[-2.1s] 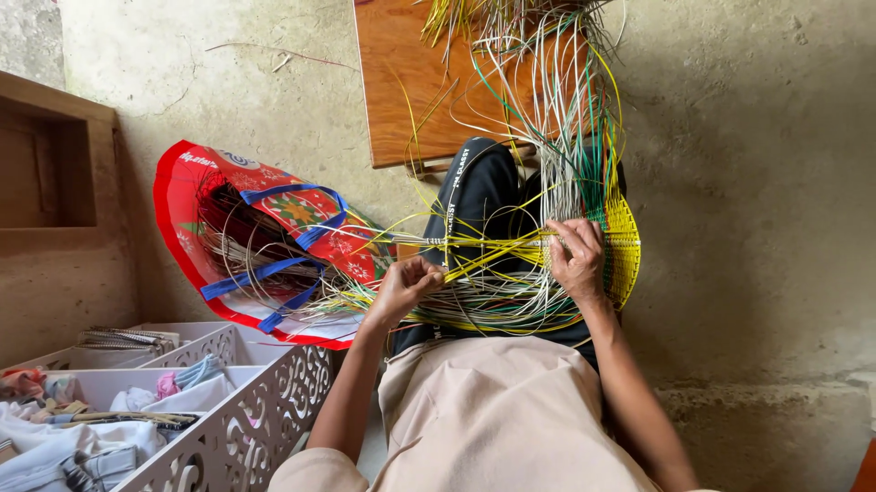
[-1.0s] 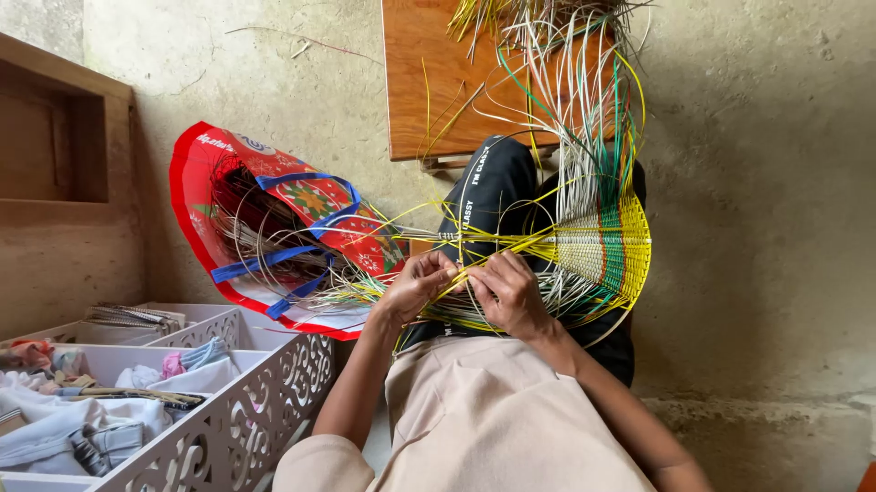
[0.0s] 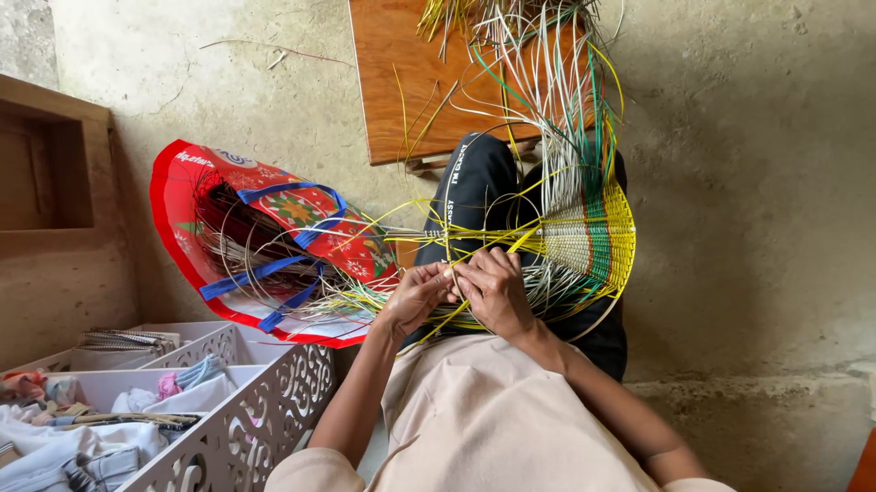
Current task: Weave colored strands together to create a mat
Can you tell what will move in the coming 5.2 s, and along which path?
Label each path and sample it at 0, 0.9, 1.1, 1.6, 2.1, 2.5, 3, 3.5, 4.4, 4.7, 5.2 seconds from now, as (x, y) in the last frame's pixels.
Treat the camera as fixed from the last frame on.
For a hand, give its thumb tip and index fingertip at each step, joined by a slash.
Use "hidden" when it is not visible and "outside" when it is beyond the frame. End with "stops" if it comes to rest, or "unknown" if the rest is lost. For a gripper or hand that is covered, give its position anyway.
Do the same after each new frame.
partly woven yellow, green and white mat: (578, 241) (580, 241) (580, 238) (581, 240) (577, 242) (578, 235) (580, 255) (585, 253) (560, 262) (548, 234) (537, 236)
left hand: (454, 270)/(456, 274) (461, 272)/(454, 258) (458, 270)/(458, 257) (461, 270)/(455, 254) (450, 252)/(451, 252) (442, 249)/(447, 249) (461, 263)/(463, 265) (458, 270)/(460, 251) (462, 264)/(466, 249) (474, 271)/(473, 255) (477, 277)/(473, 261)
right hand: (457, 276)/(451, 268) (465, 277)/(473, 282) (469, 274)/(473, 283) (485, 259)/(490, 270) (412, 350)/(406, 348) (451, 254)/(448, 257) (463, 265)/(450, 260) (465, 260)/(481, 262) (582, 257)/(584, 224) (489, 282)/(495, 283) (487, 284)/(492, 292)

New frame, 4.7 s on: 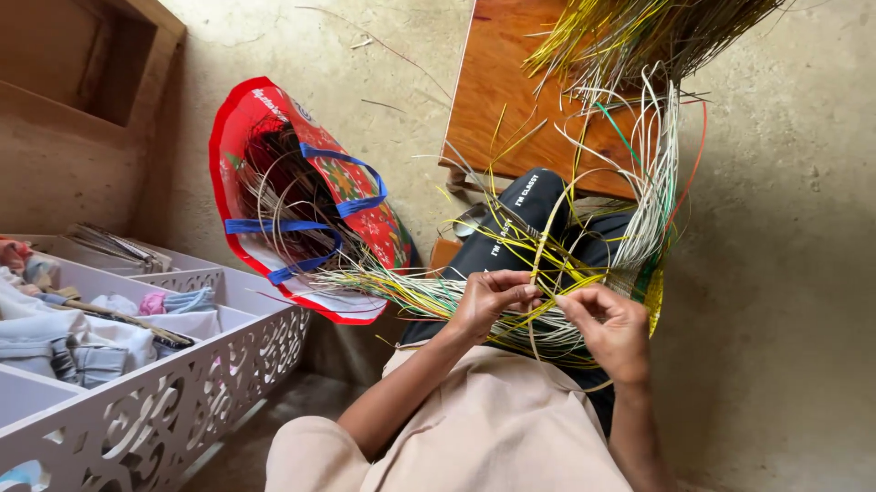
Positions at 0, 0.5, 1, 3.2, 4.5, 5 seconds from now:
partly woven yellow, green and white mat: (624, 280) (615, 278) (621, 279) (648, 305) (645, 296) (640, 298)
left hand: (533, 290)/(533, 277) (544, 296)/(541, 280) (552, 303)/(550, 287) (605, 240)/(599, 239) (618, 267)/(609, 270) (607, 272)/(599, 275)
right hand: (560, 303)/(565, 306) (549, 305)/(552, 314) (546, 286)/(541, 274) (721, 310)/(724, 293) (656, 261)/(659, 262) (658, 260)/(661, 266)

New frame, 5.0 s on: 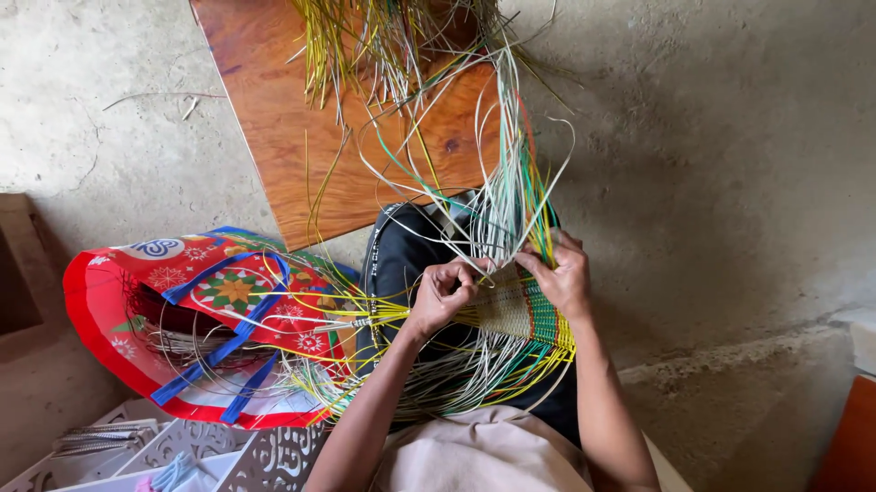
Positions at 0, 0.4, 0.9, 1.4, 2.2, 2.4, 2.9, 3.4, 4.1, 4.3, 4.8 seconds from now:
partly woven yellow, green and white mat: (517, 306) (514, 309) (523, 304) (507, 330) (504, 323) (503, 316) (507, 318) (513, 315) (521, 317) (524, 308) (525, 317)
left hand: (476, 292)/(469, 299) (477, 291)/(469, 298) (484, 301)/(481, 300) (464, 289)/(456, 293) (453, 302)/(446, 301) (451, 302)/(443, 302) (426, 303)/(413, 286) (412, 307)/(411, 307) (396, 337)/(389, 333) (452, 288)/(444, 294) (469, 324)/(462, 323)
right hand: (518, 255)/(524, 258) (511, 267)/(509, 267) (470, 285)/(484, 259) (663, 361)/(658, 369) (638, 271)/(642, 258) (544, 242)/(538, 226) (547, 245)/(542, 232) (559, 243)/(555, 231) (566, 242)/(560, 231) (566, 243)/(561, 230) (572, 248)/(568, 236)

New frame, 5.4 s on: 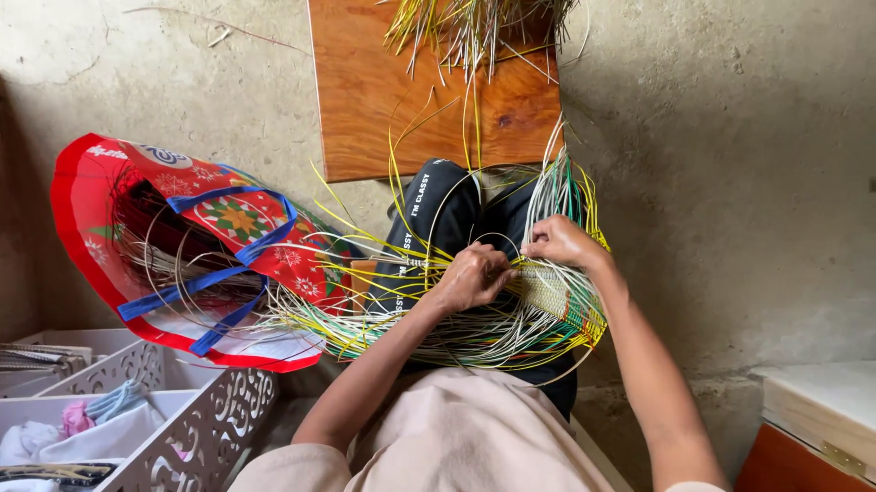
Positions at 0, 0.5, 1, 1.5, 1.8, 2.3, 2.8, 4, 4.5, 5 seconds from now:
partly woven yellow, green and white mat: (553, 292) (553, 291) (565, 285) (560, 288) (558, 288) (553, 290) (555, 276) (555, 274) (555, 276) (548, 288)
left hand: (513, 274)/(505, 276) (511, 273)/(503, 276) (507, 281)/(500, 283) (426, 308)/(420, 314) (423, 311)/(425, 317) (416, 309)/(416, 318) (417, 309)/(422, 310) (432, 304)/(432, 285) (426, 305)/(422, 284) (405, 299)/(413, 285)
right hand: (525, 251)/(535, 253) (519, 242)/(532, 248) (517, 262)/(511, 242) (518, 270)/(507, 255) (503, 282)/(493, 266) (424, 325)/(431, 323) (430, 317)/(427, 320) (442, 300)/(444, 300) (445, 296)/(450, 302) (372, 371)/(370, 372)

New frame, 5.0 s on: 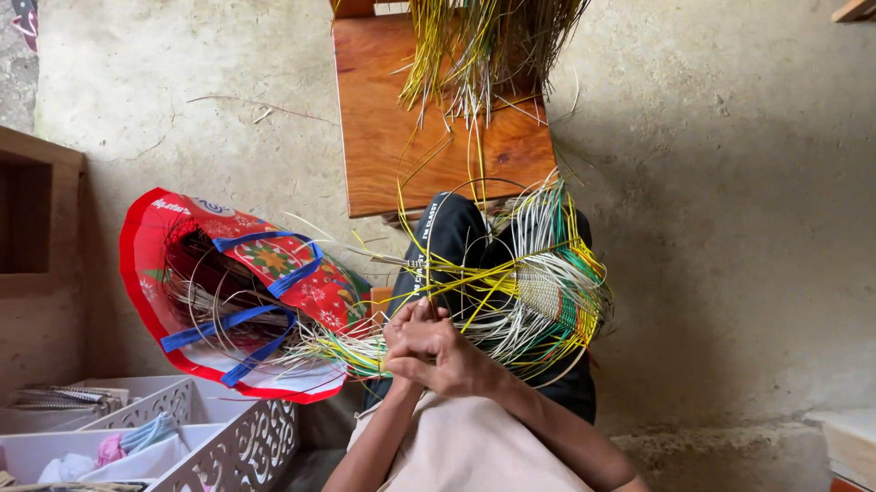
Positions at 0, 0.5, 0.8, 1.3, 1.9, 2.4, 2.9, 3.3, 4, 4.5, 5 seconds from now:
partly woven yellow, green and white mat: (547, 292) (554, 302) (548, 310) (547, 307) (537, 297) (579, 310) (562, 295) (565, 300) (536, 279) stops
left hand: (422, 313)/(430, 304) (436, 310)/(444, 307) (444, 321)/(453, 316) (449, 323)/(458, 327) (443, 310)/(444, 299) (451, 309)/(455, 298) (443, 305)/(446, 308) (467, 313)/(470, 317) (454, 303)/(461, 289) (460, 303)/(466, 291) (462, 303)/(464, 293)
right hand: (392, 355)/(390, 358) (458, 310)/(446, 307) (472, 317)/(445, 310) (472, 328)/(453, 322) (463, 345)/(462, 350) (415, 380)/(418, 380) (457, 310)/(451, 302) (464, 322)/(454, 318) (554, 300)/(557, 312) (515, 290)/(505, 270) (479, 311)/(487, 321)

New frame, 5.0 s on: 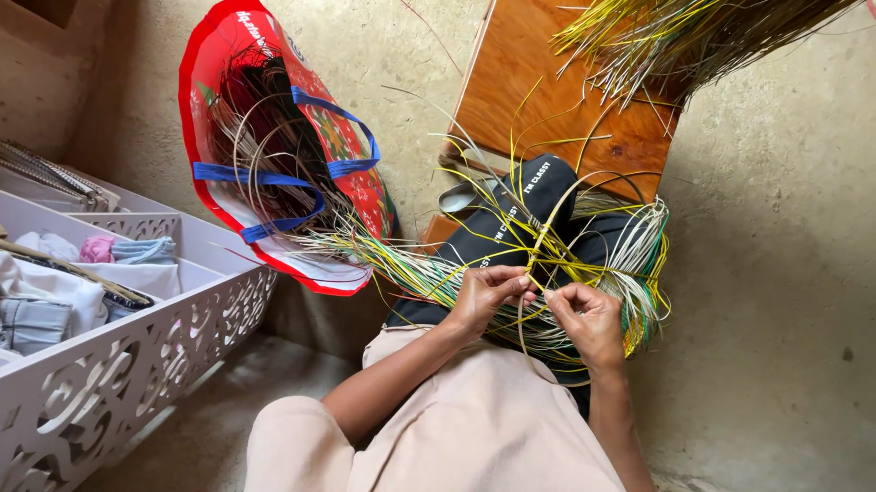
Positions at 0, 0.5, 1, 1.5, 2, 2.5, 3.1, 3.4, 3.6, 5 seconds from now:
partly woven yellow, green and white mat: (616, 287) (614, 284) (615, 288) (615, 291) (613, 287) (614, 288) (624, 290) (634, 300) (635, 297) (639, 316)
left hand: (525, 280)/(526, 271) (526, 279)/(527, 270) (527, 279)/(527, 270) (530, 279)/(529, 270) (531, 281)/(531, 272) (532, 282)/(533, 274) (529, 284)/(529, 272) (530, 289)/(528, 275) (543, 293)/(534, 299) (502, 295)/(486, 304)
right hand: (546, 296)/(549, 309) (548, 295)/(552, 311) (542, 292)/(547, 308) (535, 284)/(536, 299) (529, 271)/(526, 259) (525, 263)/(532, 266) (479, 185)/(473, 189) (463, 177)/(456, 183) (402, 214)/(404, 218) (515, 211)/(512, 210)

